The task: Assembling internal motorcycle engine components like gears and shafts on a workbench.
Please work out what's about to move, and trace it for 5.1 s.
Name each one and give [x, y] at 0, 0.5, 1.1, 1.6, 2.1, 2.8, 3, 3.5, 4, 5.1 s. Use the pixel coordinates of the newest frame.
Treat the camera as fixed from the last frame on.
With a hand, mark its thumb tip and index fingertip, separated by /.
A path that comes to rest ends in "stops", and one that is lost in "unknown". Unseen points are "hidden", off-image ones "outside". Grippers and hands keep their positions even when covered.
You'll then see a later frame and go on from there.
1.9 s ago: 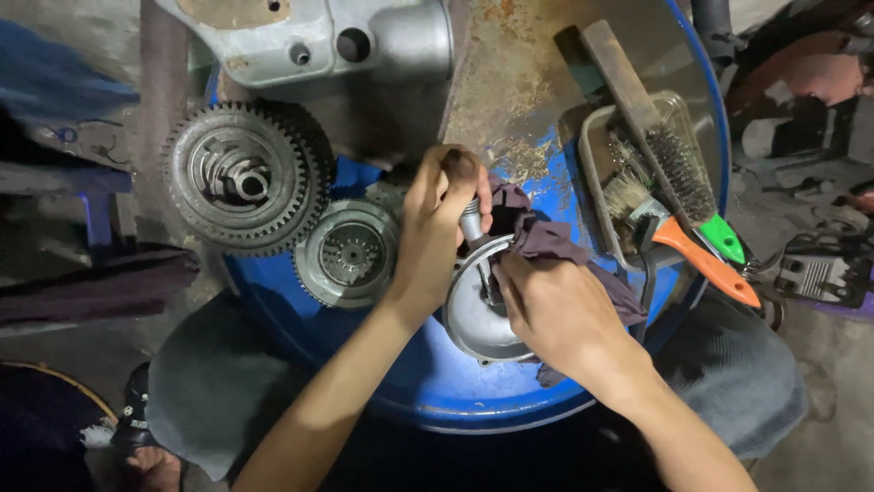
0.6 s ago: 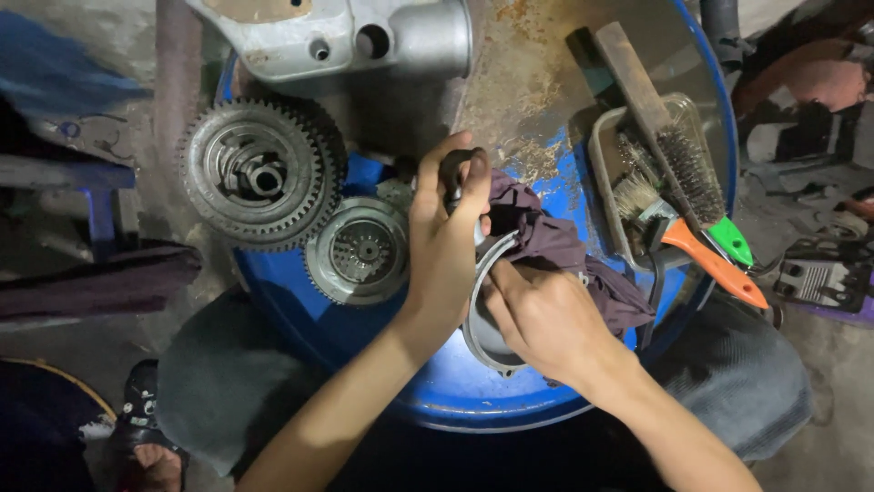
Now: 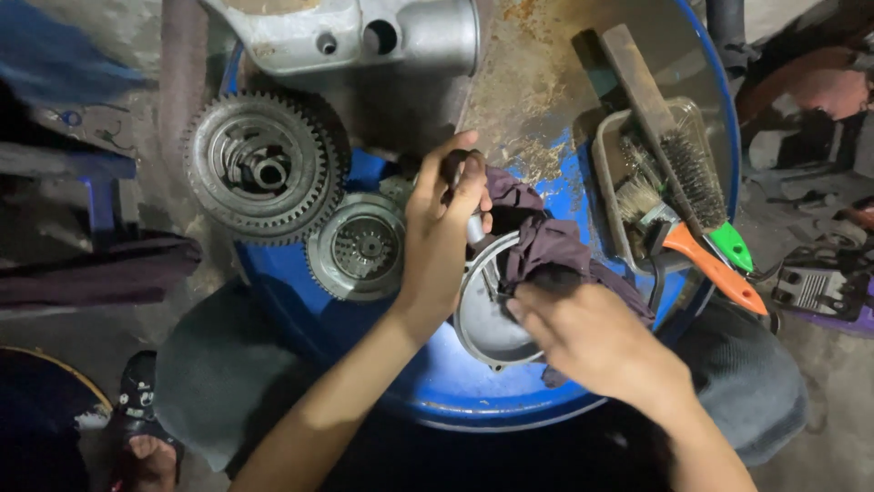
round aluminium clutch cover with lever: [503, 301] [519, 294] [503, 298] stops
purple rag: [549, 243] [566, 232] [556, 243] [548, 239] [552, 245] stops
left hand: [477, 165]/[478, 140] [487, 176]/[471, 120] [475, 179]/[464, 126] [475, 181]/[463, 127] [477, 178]/[465, 127] [475, 180]/[465, 129] [477, 180]/[466, 128] [474, 181]/[464, 131] [478, 183]/[465, 130] [485, 186]/[471, 129]
right hand: [514, 315]/[525, 320] [623, 245]/[598, 253] [517, 297]/[514, 286] [552, 323]/[551, 317] [521, 292]/[528, 288] [517, 290]/[515, 280] [510, 283]/[510, 273] [511, 290]/[510, 280] [519, 287]/[517, 284] [521, 287]/[516, 276]

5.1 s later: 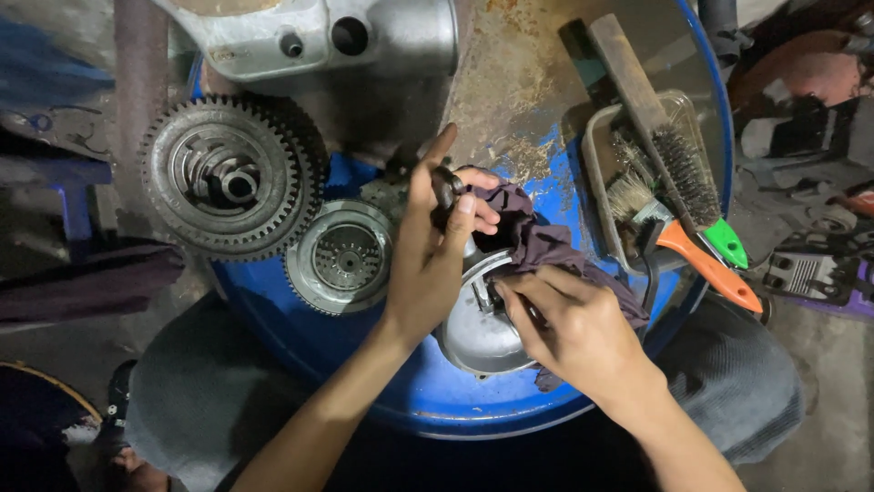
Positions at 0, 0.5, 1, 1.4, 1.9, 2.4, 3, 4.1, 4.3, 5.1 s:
right hand: [510, 295]/[504, 283] [505, 305]/[497, 291] [511, 290]/[505, 289] [519, 308]/[514, 287] [539, 314]/[539, 294] [520, 304]/[523, 297] [546, 325]/[514, 300] [533, 316]/[506, 294] [541, 315]/[507, 300] [534, 318]/[523, 300]

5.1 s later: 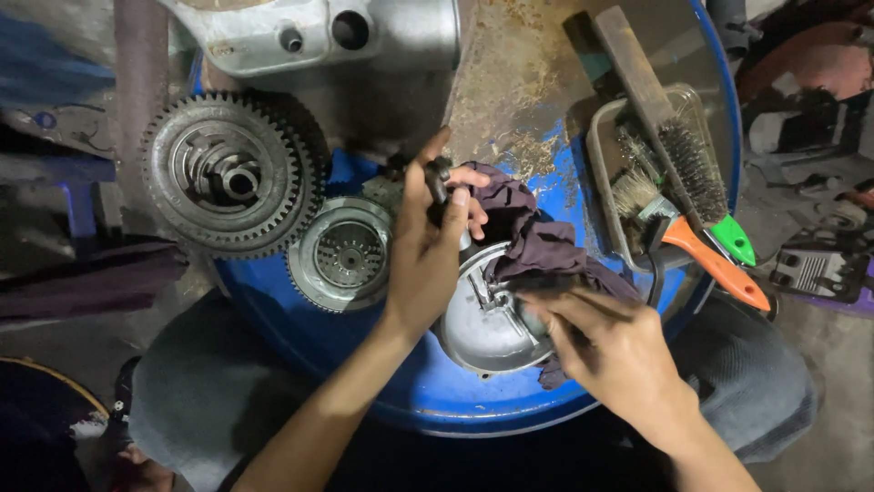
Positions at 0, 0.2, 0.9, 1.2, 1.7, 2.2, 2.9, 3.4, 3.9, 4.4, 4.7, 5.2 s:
right hand: [538, 316]/[528, 298] [530, 321]/[519, 301] [516, 322]/[513, 303] [523, 326]/[516, 310] [532, 313]/[530, 298] [528, 308]/[521, 292] [516, 327]/[510, 306] [518, 297]/[525, 287] [514, 304]/[512, 290] [515, 306]/[509, 294] [508, 294]/[506, 286] [516, 294]/[519, 288]

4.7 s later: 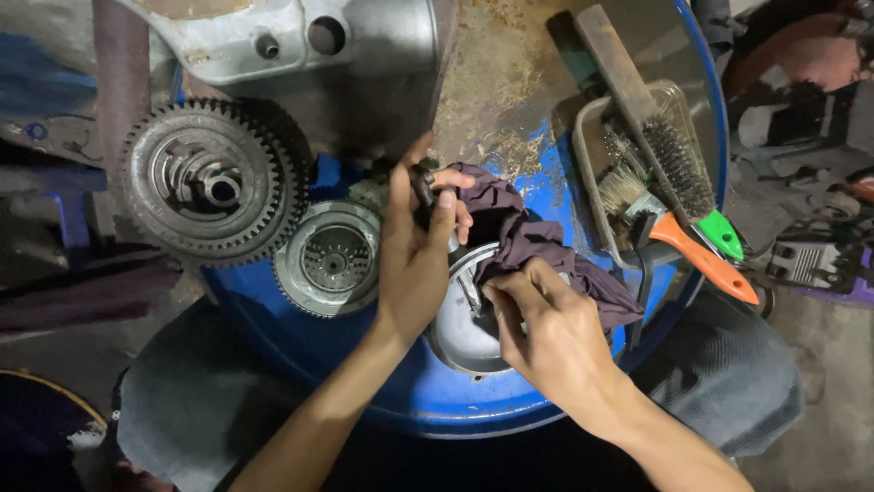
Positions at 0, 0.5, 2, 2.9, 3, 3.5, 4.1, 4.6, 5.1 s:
purple rag: [533, 246] [530, 243] [505, 217] stops
thin wire spring clip: hidden hidden hidden [541, 279] [539, 279] [509, 278] stops
left hand: [446, 188]/[431, 140] [442, 188]/[430, 140] [512, 285]/[520, 256] [510, 290]/[534, 277] [510, 292]/[530, 277] [502, 266]/[506, 273] [498, 279]/[506, 275] [485, 277]/[494, 271] [489, 278]/[499, 290]
right hand: [494, 294]/[493, 286] [501, 294]/[505, 288] [537, 263]/[521, 301] [540, 261]/[544, 329] [538, 262]/[544, 328] [516, 275]/[520, 311] [513, 279]/[509, 284] [528, 273]/[518, 280] [522, 283]/[521, 285]

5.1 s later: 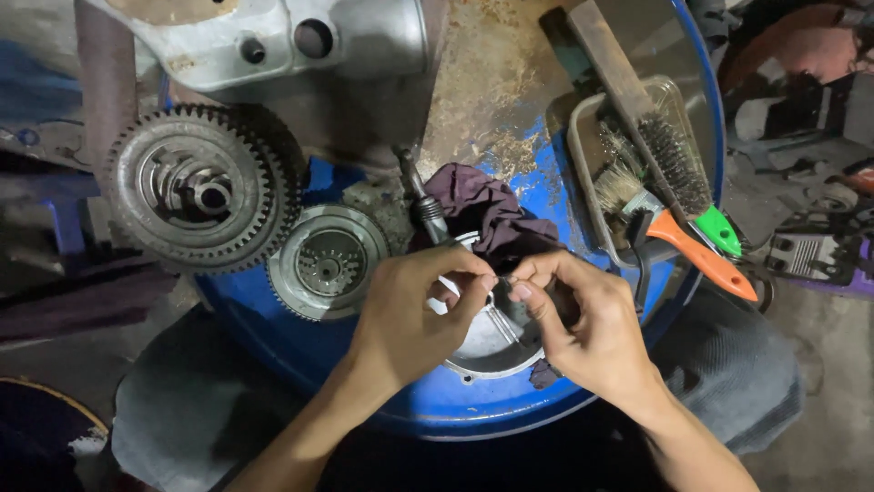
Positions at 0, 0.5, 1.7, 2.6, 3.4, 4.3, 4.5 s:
round aluminium clutch cover with lever: [493, 312] [493, 312] [478, 312] stops
purple rag: [497, 216] [497, 216] [511, 234] stops
left hand: [482, 281]/[492, 293] [480, 270]/[490, 270] [455, 259]/[455, 233] [447, 247]/[456, 231] stops
right hand: [516, 285]/[516, 287] [519, 281]/[516, 277] [505, 296]/[508, 281] [503, 296]/[498, 302] [504, 289]/[490, 298] [494, 272]/[480, 278] [516, 263]/[508, 265]

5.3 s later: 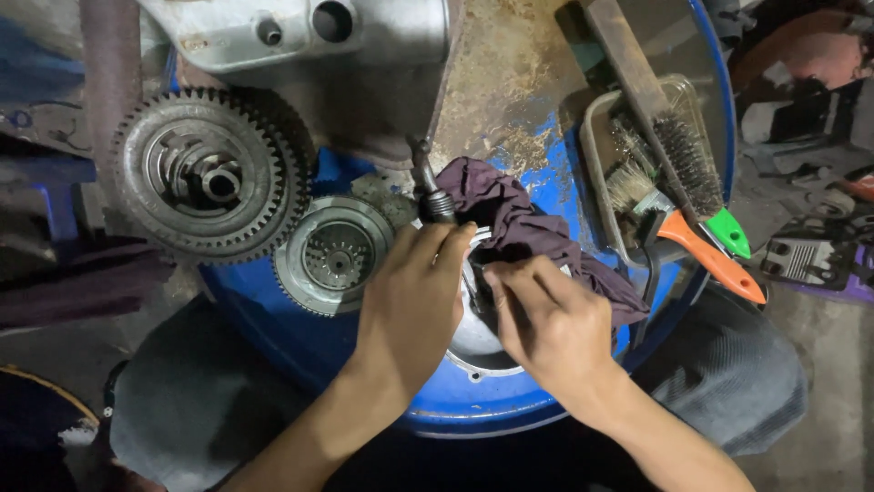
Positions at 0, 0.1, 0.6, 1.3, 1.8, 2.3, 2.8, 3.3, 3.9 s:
left hand: [461, 250]/[471, 228] [461, 249]/[474, 226] [460, 250]/[470, 227] [445, 274]/[471, 228] [441, 281]/[469, 226] [439, 287]/[471, 228] [440, 287]/[468, 229] [441, 283]/[469, 229] [442, 276]/[470, 229]
right hand: [493, 276]/[494, 283] [498, 276]/[499, 283] [495, 269]/[489, 273] [485, 269]/[476, 267] [490, 262]/[485, 263] [487, 263]/[481, 269] stops

